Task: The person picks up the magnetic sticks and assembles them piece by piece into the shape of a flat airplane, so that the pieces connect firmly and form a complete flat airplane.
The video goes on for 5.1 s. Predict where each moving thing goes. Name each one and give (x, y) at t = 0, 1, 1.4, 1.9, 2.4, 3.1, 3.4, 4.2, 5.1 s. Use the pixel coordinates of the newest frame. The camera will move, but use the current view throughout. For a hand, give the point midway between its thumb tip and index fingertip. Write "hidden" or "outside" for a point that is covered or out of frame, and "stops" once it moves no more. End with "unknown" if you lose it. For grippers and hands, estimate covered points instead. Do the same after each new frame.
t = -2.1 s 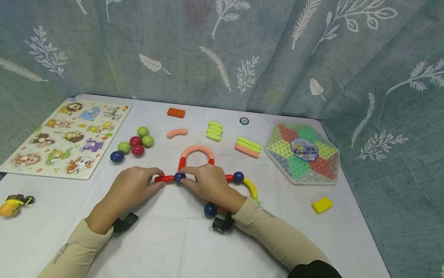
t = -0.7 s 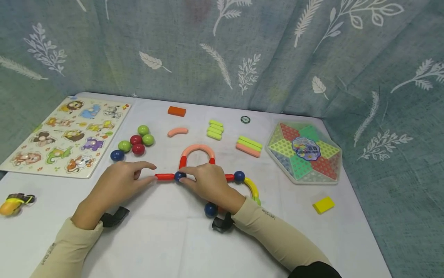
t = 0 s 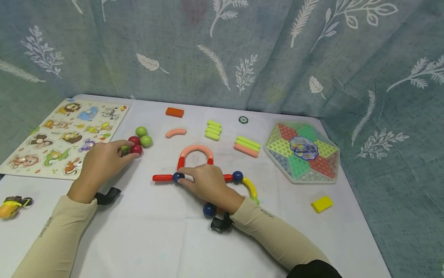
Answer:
red magnetic ball: (137, 151) (144, 175) stops
curved pink magnetic stick: (176, 132) (176, 132) (176, 132) (176, 132) (176, 132) (180, 132) (174, 140) (133, 176) (133, 191)
left hand: (127, 152) (137, 175) (142, 177) (142, 176) (143, 155) (175, 132) (170, 137) (131, 171) (131, 183)

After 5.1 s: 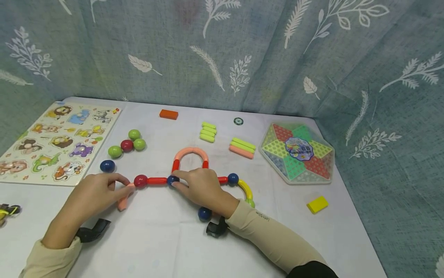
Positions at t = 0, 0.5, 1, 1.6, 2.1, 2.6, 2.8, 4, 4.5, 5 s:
green magnetic ball: (139, 144) (139, 144) (139, 144) (139, 144) (139, 142) (144, 146) (150, 158) (125, 215) stops
left hand: (124, 188) (124, 186) (123, 187) (122, 188) (123, 187) (123, 188) (121, 188) (124, 187) (123, 189) (120, 214)
right hand: (165, 180) (165, 180) (163, 175) (134, 145) (130, 143) (137, 147) (141, 159) (117, 214) (120, 215) (130, 218)

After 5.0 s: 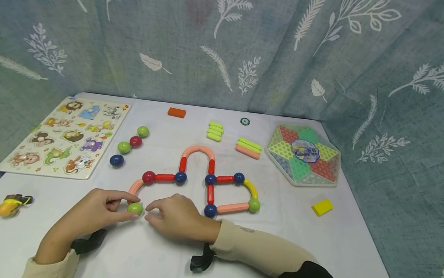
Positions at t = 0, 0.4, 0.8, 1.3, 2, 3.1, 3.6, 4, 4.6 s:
long pink magnetic stick: (247, 151) (247, 151) (246, 151) (247, 152) (231, 151) (159, 210) stops
right hand: (139, 212) (198, 168) (235, 154) (244, 155) (228, 157) (160, 211) (162, 212) (162, 211) (164, 207)

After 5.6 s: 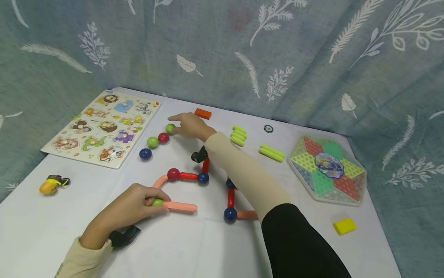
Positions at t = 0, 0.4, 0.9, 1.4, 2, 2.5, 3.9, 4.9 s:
green magnetic ball: (171, 128) (176, 132) (201, 165) (206, 208) (204, 210) (202, 212) stops
short lime magnetic stick: (237, 141) (237, 141) (237, 141) (237, 141) (237, 141) (237, 141) (237, 141) (246, 152)
left hand: (160, 207) (161, 207) (161, 206) (162, 206) (162, 206) (160, 206) (195, 212) (195, 213)
right hand: (161, 127) (167, 133) (192, 166) (198, 209) (196, 206) (192, 179) (232, 139) (240, 154)

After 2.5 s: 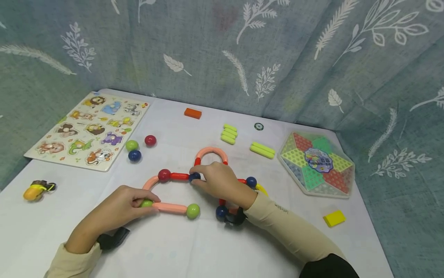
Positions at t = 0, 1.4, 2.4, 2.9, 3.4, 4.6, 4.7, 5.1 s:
short lime magnetic stick: (228, 140) (227, 139) (236, 150) (221, 159) (201, 194) (192, 192) stops
left hand: (150, 207) (186, 212) (185, 212) (185, 212) (185, 216) (183, 210) stops
right hand: (183, 179) (222, 138) (230, 152) (213, 161) (193, 193) (189, 179) stops

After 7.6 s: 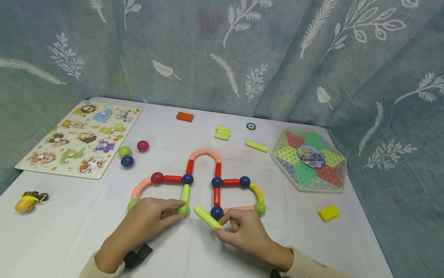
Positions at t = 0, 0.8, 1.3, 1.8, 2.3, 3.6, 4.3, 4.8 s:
long lime magnetic stick: (209, 220) (197, 228) (192, 232) (188, 235) stops
long lime magnetic stick: (257, 147) (257, 147) (257, 147) (257, 147) (257, 147) (245, 158) (216, 214) (208, 239)
right hand: (208, 226) (194, 238) (188, 244) (183, 245) (231, 161) (236, 160) (207, 215) (199, 241)

